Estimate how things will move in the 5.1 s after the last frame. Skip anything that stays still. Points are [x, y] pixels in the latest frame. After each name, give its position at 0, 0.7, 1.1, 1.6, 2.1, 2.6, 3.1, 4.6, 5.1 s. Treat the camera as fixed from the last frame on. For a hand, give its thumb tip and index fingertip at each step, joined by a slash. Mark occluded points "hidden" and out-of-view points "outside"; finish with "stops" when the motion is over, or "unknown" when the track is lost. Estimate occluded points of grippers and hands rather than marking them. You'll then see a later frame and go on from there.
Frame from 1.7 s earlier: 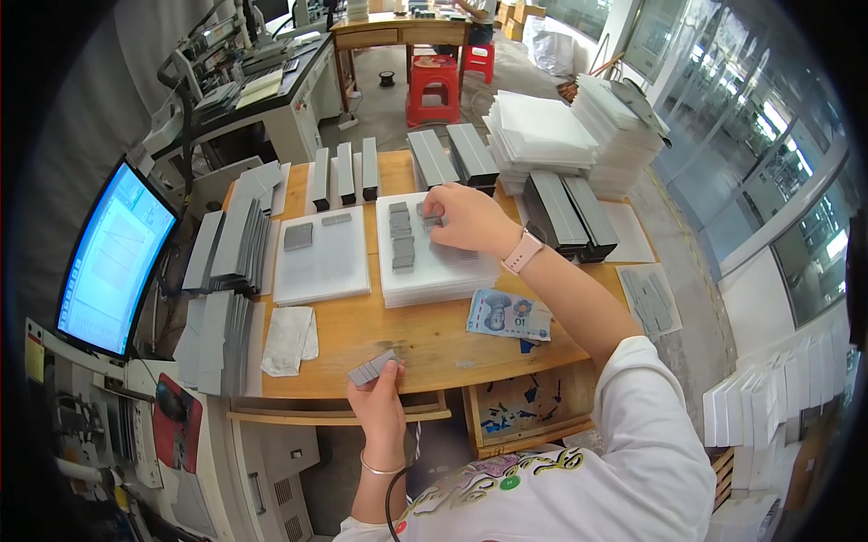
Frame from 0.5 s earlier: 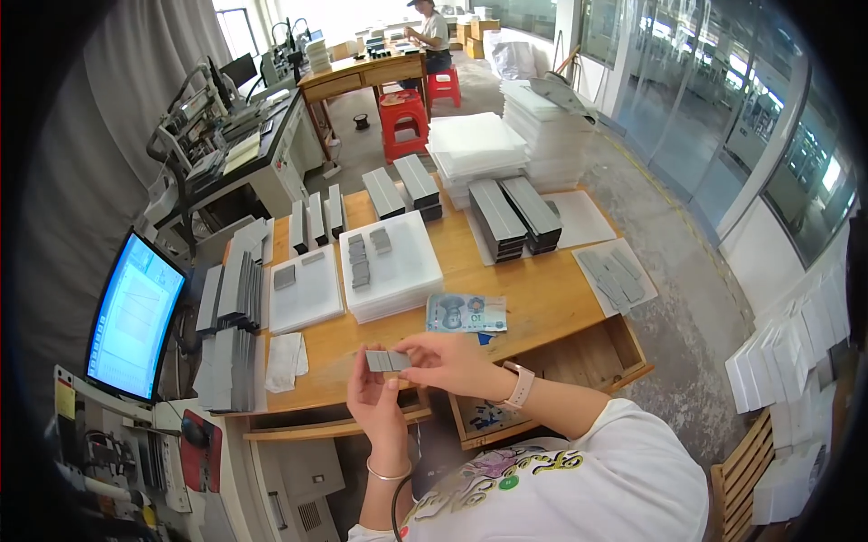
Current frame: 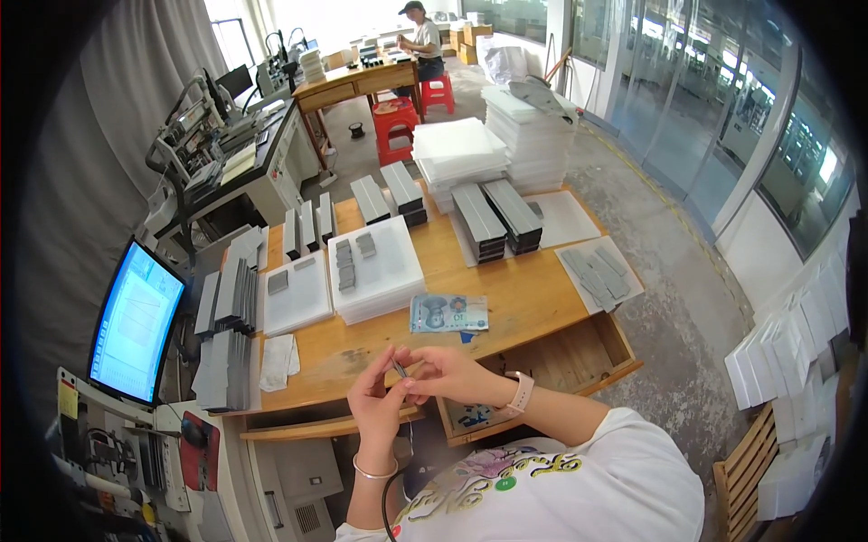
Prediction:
bunch of small gray plates: [400, 370] [400, 371] [404, 373] [394, 375] [395, 384] [399, 391] [394, 395] stops
left hand: [408, 380]/[389, 346] [408, 380]/[388, 354] [411, 383]/[394, 357] [410, 373]/[398, 360] [409, 383]/[402, 374] [413, 392]/[408, 381] [408, 395]/[402, 385] stops
right hand: [409, 385]/[397, 363] [412, 389]/[400, 364] [414, 387]/[404, 367] [420, 377]/[410, 354] [423, 383]/[416, 367] [424, 390]/[424, 382] [422, 396]/[419, 384] [409, 383]/[406, 374] [408, 390]/[408, 381]

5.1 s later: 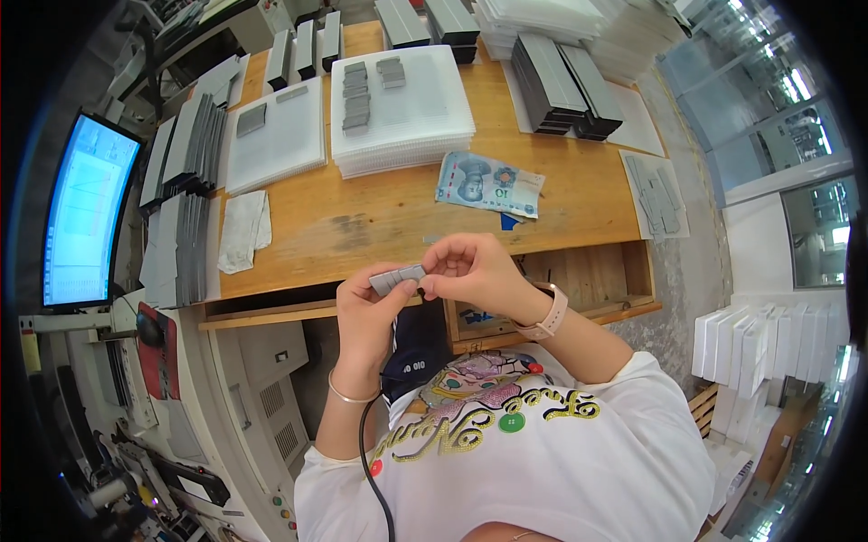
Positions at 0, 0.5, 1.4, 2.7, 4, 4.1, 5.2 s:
bunch of small gray plates: [397, 279] [406, 276] [361, 265] [265, 338] [330, 314] [331, 317] [293, 353]
blue 10-yuan banknote: [490, 184] [490, 184] [490, 184] hidden [387, 309] [386, 305] [279, 311]
wooden drawer with dark interior: [306, 312] [306, 312] [306, 312] [306, 312] [300, 318] [301, 320] [294, 349]
left hand: [412, 285]/[407, 267] [418, 281]/[414, 264] [379, 269]/[373, 252] [274, 335]/[269, 322] [337, 327]/[336, 313] [338, 330]/[337, 316] [302, 349]/[294, 339]
right hand: [425, 285]/[425, 270] [436, 280]/[432, 269] [407, 95]/[403, 85] unknown

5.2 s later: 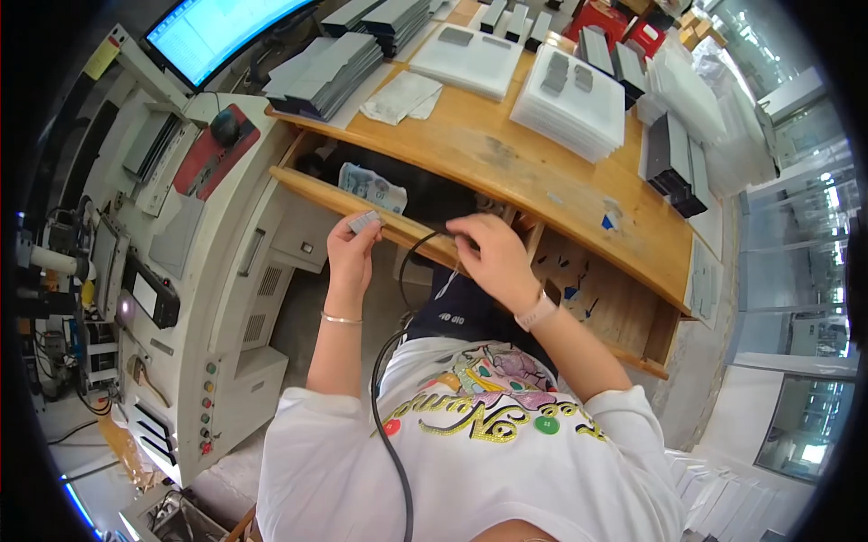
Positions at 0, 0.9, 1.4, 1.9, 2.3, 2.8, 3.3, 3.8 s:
bunch of small gray plates: [364, 222] [439, 207] [549, 190] [534, 185] [539, 185] [548, 183] stops
wooden drawer with dark interior: [369, 218] [394, 207] stops
left hand: [376, 223]/[373, 211] [454, 215]/[453, 198] [550, 204]/[553, 186] [540, 199]/[538, 186] [544, 195]/[543, 186] [547, 192]/[553, 179] [549, 193]/[563, 178] [545, 194]/[553, 181]
right hand: [465, 240]/[458, 227] [507, 256]/[507, 231] [576, 208]/[577, 201] [558, 197]/[557, 191] [563, 194]/[556, 190] [574, 197]/[575, 190] [566, 200]/[570, 191] [563, 204]/[566, 192]

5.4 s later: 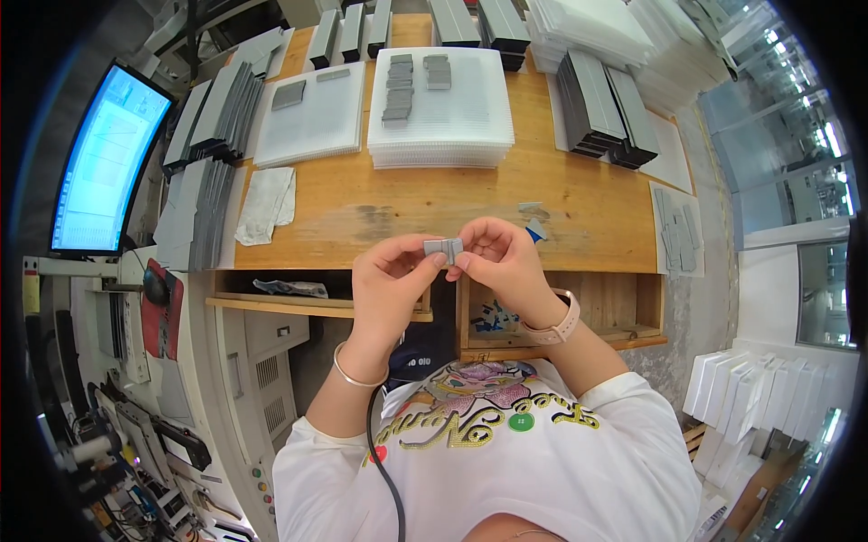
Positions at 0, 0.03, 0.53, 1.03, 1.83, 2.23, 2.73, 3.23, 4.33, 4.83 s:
bunch of small gray plates: [443, 249] [443, 250] [439, 243] [403, 231] [393, 210] [403, 214] [411, 219] [414, 218] [416, 244] [422, 258]
left hand: [440, 259]/[438, 241] [440, 258]/[438, 240] [434, 251]/[432, 229] [407, 240]/[403, 220] [400, 218]/[393, 194] [411, 226]/[403, 203] [417, 233]/[410, 211] [410, 232]/[406, 222] [415, 248]/[418, 240] [426, 260]/[434, 249]
right hand: [459, 259]/[458, 244] [458, 258]/[458, 243] [458, 251]/[458, 236] [460, 97]/[459, 86] [433, 148]/[437, 129] [424, 214]/[422, 208] [426, 221]/[425, 215] [425, 224]/[427, 218] [428, 243]/[427, 223] [437, 272]/[424, 243]

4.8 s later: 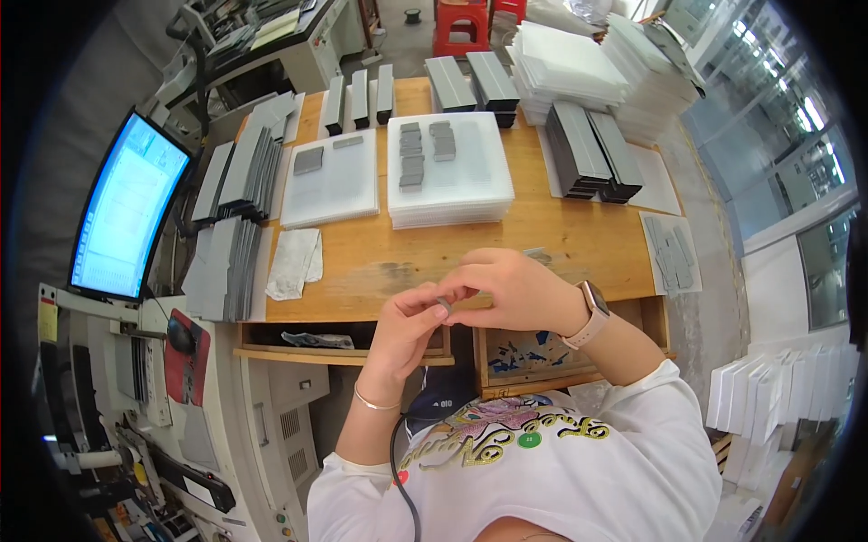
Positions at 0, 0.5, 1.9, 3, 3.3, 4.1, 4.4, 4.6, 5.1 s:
bunch of small gray plates: [443, 305] [434, 282] hidden hidden hidden hidden hidden hidden hidden
white wiping cloth: [294, 263] [294, 263] [294, 263] [294, 263] [294, 263] [294, 263] [304, 256] [404, 281] [585, 300]
small thin gray strip: hidden hidden hidden [513, 214] [543, 250] [550, 297] [548, 301] [576, 300] [639, 338]
left hand: [447, 306]/[453, 297] [441, 290]/[439, 271] [462, 320]/[466, 297] [487, 338]/[497, 321] [482, 337]/[492, 323] [405, 280]/[396, 259] [320, 263]/[302, 245] [412, 290]/[405, 266] [573, 306]/[587, 287]
right hand: [458, 315]/[445, 291] [452, 278]/[441, 261] [551, 286]/[556, 258] [529, 216]/[524, 212] [559, 256]/[559, 251] [563, 295]/[562, 287] [567, 300]/[565, 290] [586, 307]/[584, 297] [646, 348]/[647, 340]

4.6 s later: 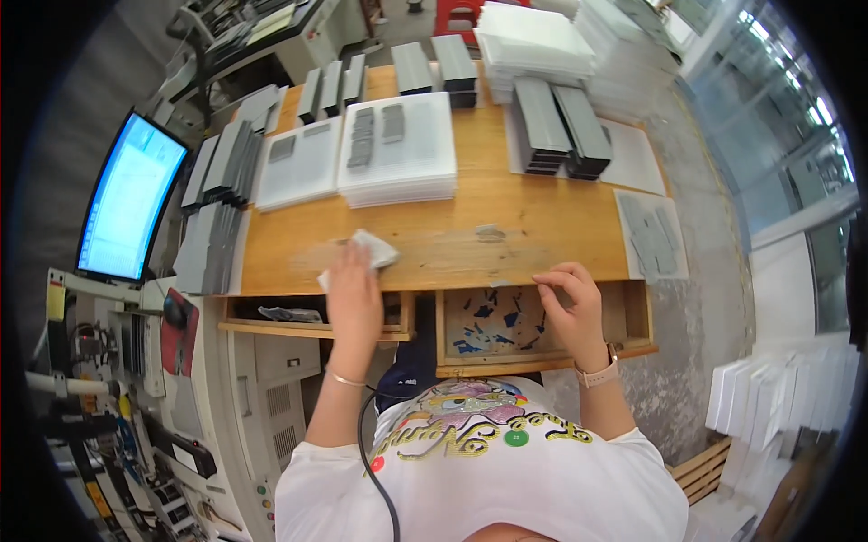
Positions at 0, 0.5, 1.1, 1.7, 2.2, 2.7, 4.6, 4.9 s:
white wiping cloth: [361, 257] [552, 285] [614, 348] [346, 250] [325, 234] [316, 237] [354, 234] [354, 234]
small thin gray strip: [533, 280] [606, 326] [642, 353] [675, 247] [659, 217] hidden hidden hidden
left hand: [370, 267]/[363, 244] [535, 288]/[551, 268] [580, 341]/[604, 326] [345, 259]/[346, 228] [308, 262]/[318, 233] [333, 259]/[322, 233] [570, 254]/[585, 233] [565, 239]/[579, 219]
right hand: [545, 288]/[542, 278] [615, 338]/[616, 329] [648, 361]/[650, 354] [679, 257]/[678, 250] [665, 231]/[664, 224] [539, 243]/[546, 220] [646, 163]/[648, 171] [634, 170]/[647, 168]

